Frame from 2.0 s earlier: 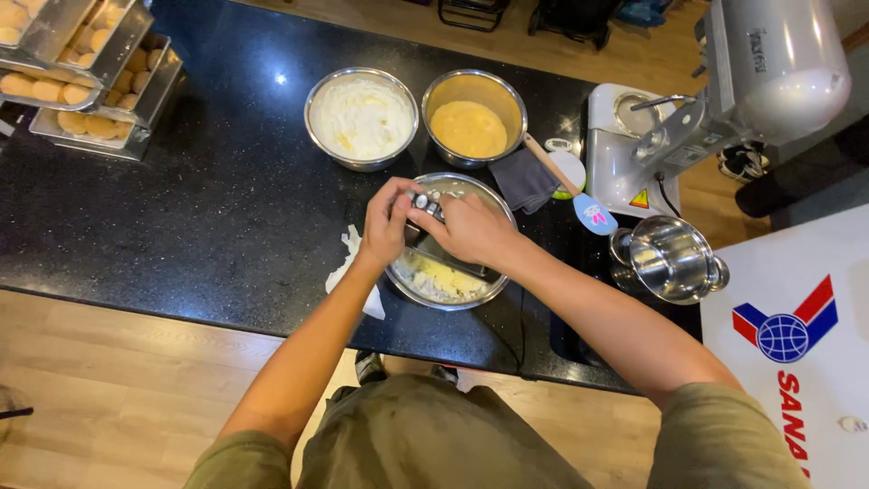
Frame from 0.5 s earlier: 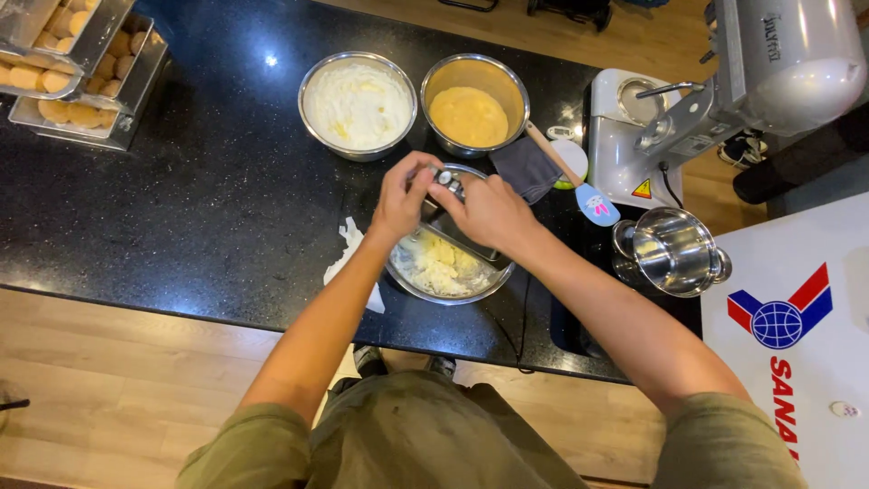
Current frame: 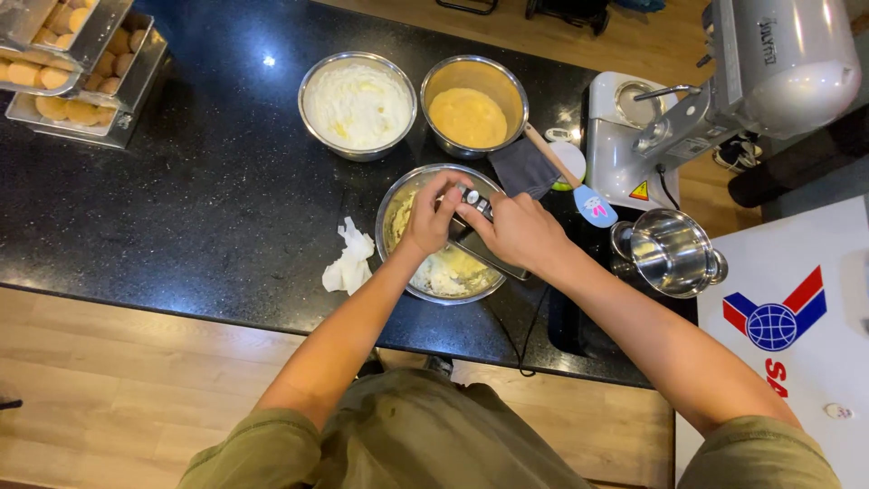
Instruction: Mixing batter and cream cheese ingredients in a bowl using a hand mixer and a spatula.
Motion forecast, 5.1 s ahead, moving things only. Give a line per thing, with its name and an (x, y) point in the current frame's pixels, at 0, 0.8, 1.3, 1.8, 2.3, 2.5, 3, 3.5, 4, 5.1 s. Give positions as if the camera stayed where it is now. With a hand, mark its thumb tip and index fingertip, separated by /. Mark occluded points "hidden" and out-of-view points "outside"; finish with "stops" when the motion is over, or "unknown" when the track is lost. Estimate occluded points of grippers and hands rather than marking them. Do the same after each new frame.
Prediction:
electric hand mixer: (486, 234) (467, 200) (517, 227) (506, 246) (492, 260) (467, 264) (448, 206) (482, 214) (464, 240) (454, 240)
steel mixing bowl of cream cheese: (445, 235) (445, 235) (445, 235) (445, 235) (445, 235) (445, 235) (452, 241) (460, 245) (472, 248) (476, 257)
left hand: (457, 192)/(465, 186) (429, 147)/(442, 149) (490, 175)/(499, 176) (483, 196)/(492, 196) (463, 207)/(472, 206) (435, 212)/(449, 211) (367, 201)/(383, 222) (383, 276)/(419, 274) (382, 207)/(406, 230) (377, 252)/(415, 269)
right hand: (460, 211)/(496, 215) (435, 169)/(470, 173) (493, 198)/(526, 206) (484, 219)/(519, 225) (466, 232)/(501, 236) (439, 234)/(474, 241) (423, 165)/(459, 183) (458, 199)/(501, 165) (431, 232)/(465, 194) (423, 234)/(454, 198)

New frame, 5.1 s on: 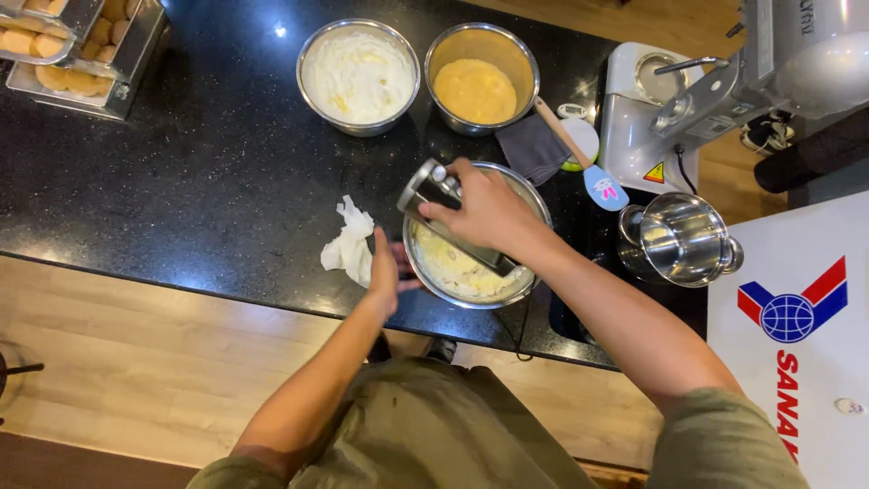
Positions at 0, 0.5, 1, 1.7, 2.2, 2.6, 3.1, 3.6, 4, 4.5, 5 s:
electric hand mixer: (454, 219) (501, 193) (542, 262) (508, 269) (463, 232) (449, 195) (467, 207) (496, 243) (460, 252) (458, 211) (471, 200)
steel mixing bowl of cream cheese: (477, 236) (462, 234) (468, 258) (468, 258) (468, 258) (468, 258) (468, 258) (468, 258) (468, 258) (455, 249) (419, 219)
left hand: (376, 230)/(415, 248) (356, 201)/(395, 233) (520, 213)/(524, 191) (488, 218)/(496, 214) (436, 188)/(446, 180) (422, 144)/(432, 138) (441, 159)/(453, 154) (471, 191)/(481, 187) (400, 186)/(414, 174) (358, 201)/(404, 229) (323, 241)/(381, 235)
right hand: (422, 212)/(454, 174) (474, 184)/(511, 145) (507, 245)/(544, 214) (473, 259)/(511, 224) (427, 226)/(457, 188) (412, 187)/(446, 148) (434, 204)/(466, 159) (460, 236)/(495, 197) (431, 248)/(460, 202) (422, 212)/(454, 166) (443, 194)/(480, 145)

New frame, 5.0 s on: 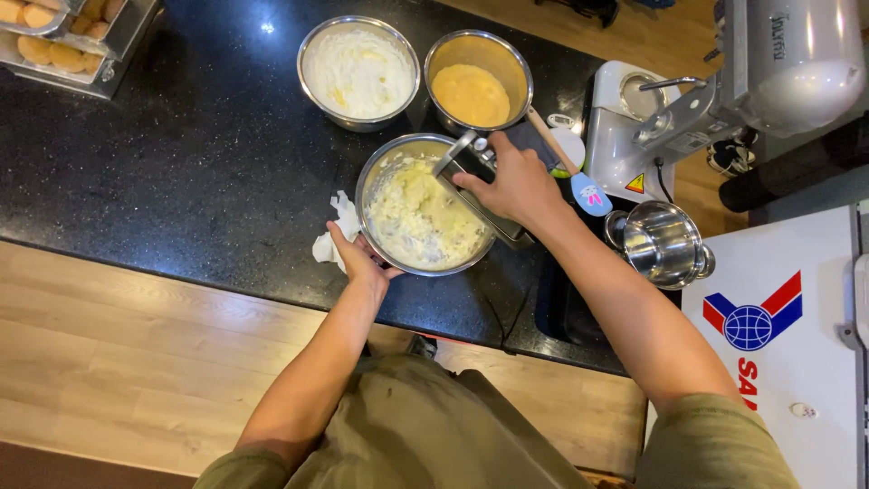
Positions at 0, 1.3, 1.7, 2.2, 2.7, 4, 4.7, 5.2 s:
electric hand mixer: (479, 189) (485, 209) (503, 224) (533, 256) (568, 278) (510, 292) (522, 291) (522, 291)
steel mixing bowl of cream cheese: (428, 205) (497, 235) (497, 235) (497, 235) (474, 235) (415, 201) stops
crumpled white paper towel: (334, 235) (334, 235) (334, 235) (334, 235) (334, 235) (286, 242) (542, 179) (504, 190)
left hand: (328, 225)/(384, 224) (471, 155)/(476, 152) (491, 161)/(499, 170) (520, 204)/(520, 178) (399, 199)/(414, 218) (295, 244)/(283, 249) (528, 196)/(534, 172) (406, 250)/(404, 244)
right hand: (454, 181)/(491, 137) (477, 202)/(494, 161) (504, 215)/(513, 192) (542, 251)/(553, 232) (590, 292)/(627, 267) (575, 319)/(571, 285) (573, 184)/(578, 167) (502, 227)/(510, 192)

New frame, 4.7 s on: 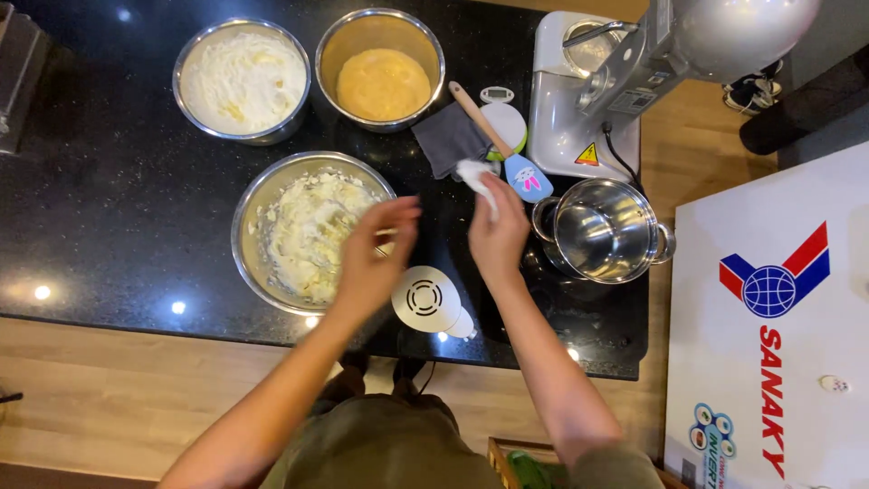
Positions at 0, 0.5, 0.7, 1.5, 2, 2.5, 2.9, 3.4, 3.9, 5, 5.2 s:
crumpled white paper towel: (477, 179) (456, 184) (479, 206) (512, 239) stops
steel bowl of whipped cream: (242, 80) (242, 80) (242, 80) (235, 83) (194, 99) stops
steel bowl for yellow batter: (380, 68) (380, 68) (380, 68) (380, 68) (380, 68) (403, 83) (290, 89) (289, 235) (313, 191) (307, 188) (304, 189)
blue spatula with wooden handle: (504, 147) (504, 147) (504, 147) (494, 128) (540, 50) (509, 203) (488, 290) (453, 266) (390, 135) (402, 168) (400, 172)
left hand: (409, 230)/(410, 202) (286, 306)/(290, 297) (275, 313)/(279, 304) (194, 114)/(229, 136) (163, 89)/(172, 99) (339, 56)/(344, 73) (171, 29)/(163, 66) (178, 248)/(156, 271) (239, 255)/(213, 271) (249, 271)/(220, 285) (251, 273)/(219, 288)
right hand: (484, 196)/(485, 176) (442, 237)/(447, 197) (471, 248)/(468, 217) (468, 119)/(485, 105) (512, 47)/(538, 45) (469, 220)/(487, 199) (485, 364)/(480, 366) (437, 303)/(461, 290) (385, 191)/(392, 176) (385, 186)/(387, 167) (384, 188)/(384, 167)

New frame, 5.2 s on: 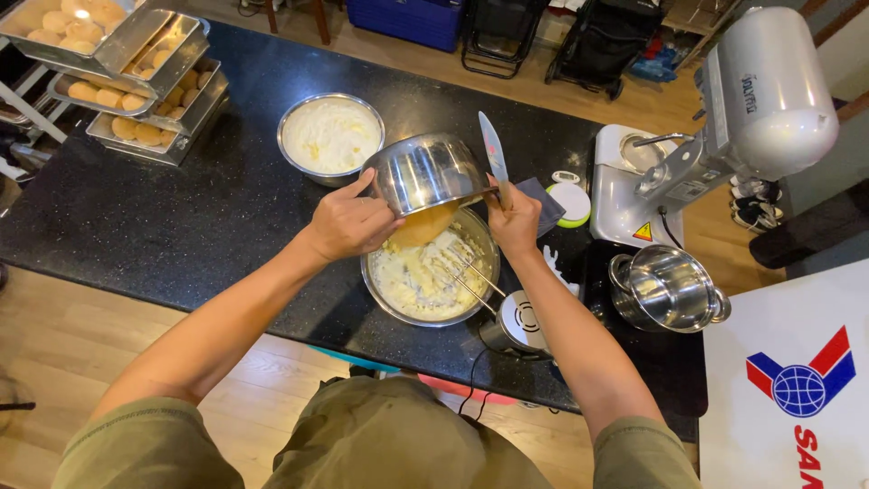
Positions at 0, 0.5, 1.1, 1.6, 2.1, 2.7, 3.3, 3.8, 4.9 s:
steel bowl for yellow batter: (426, 183) (430, 148) (386, 152) (398, 167) (398, 160) (395, 141) (384, 149) (419, 164) (416, 164)
blue spatula with wooden handle: (501, 181) (508, 151) (503, 177) (491, 191) (492, 187) (448, 228) (465, 215) (439, 146) (455, 158)
left hand: (402, 218)/(379, 223) (402, 191)/(373, 201) (329, 126)/(314, 151) (361, 129)/(343, 150) (365, 132)/(346, 154) (337, 139)/(329, 166) (337, 141)/(325, 168) (344, 148)/(334, 172) (374, 136)/(357, 158)
right hand: (487, 191)/(491, 175) (496, 163)/(498, 146) (514, 205)/(534, 192) (525, 224)/(523, 206) (526, 221)/(528, 204) (492, 278)/(487, 274) (508, 255)/(512, 244) (495, 163)/(480, 157) (513, 178)/(490, 164)

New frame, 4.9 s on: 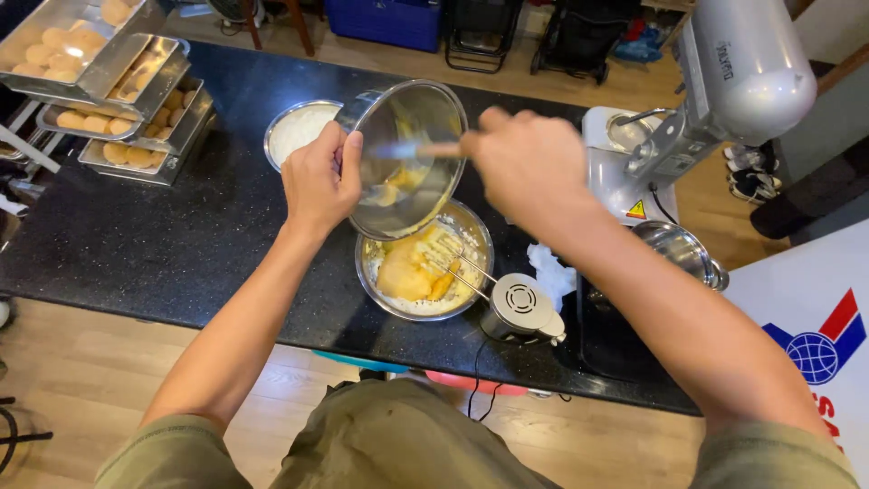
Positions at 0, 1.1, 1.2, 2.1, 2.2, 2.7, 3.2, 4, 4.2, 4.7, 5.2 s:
steel bowl for yellow batter: (401, 159) (344, 115) (351, 118) (395, 128) (395, 134) (318, 106) (325, 153) (369, 178) (383, 184) (320, 176) (252, 251)
blue spatula with wooden handle: (437, 149) (454, 246) (458, 227) (441, 217) (417, 241) (444, 230) (455, 211) (485, 251) (488, 223) (449, 269) (399, 283)
left hand: (356, 134)/(342, 157) (289, 117)/(288, 147) (299, 120)/(296, 148) (351, 134)/(339, 163) (357, 142)/(345, 167) (259, 113)/(263, 141) (244, 156)/(253, 189) (313, 178)/(308, 209) (335, 192)/(329, 218) (261, 186)/(262, 214) (179, 265)/(191, 288)
right hand: (496, 164)/(472, 152) (492, 280)/(495, 274) (498, 263)/(503, 263) (478, 250)/(480, 248) (464, 257)/(462, 257) (486, 268)/(490, 263) (490, 262)/(494, 256) (539, 287)/(536, 280) (528, 273)/(529, 260) (476, 327)/(485, 321) (408, 335)/(417, 336)

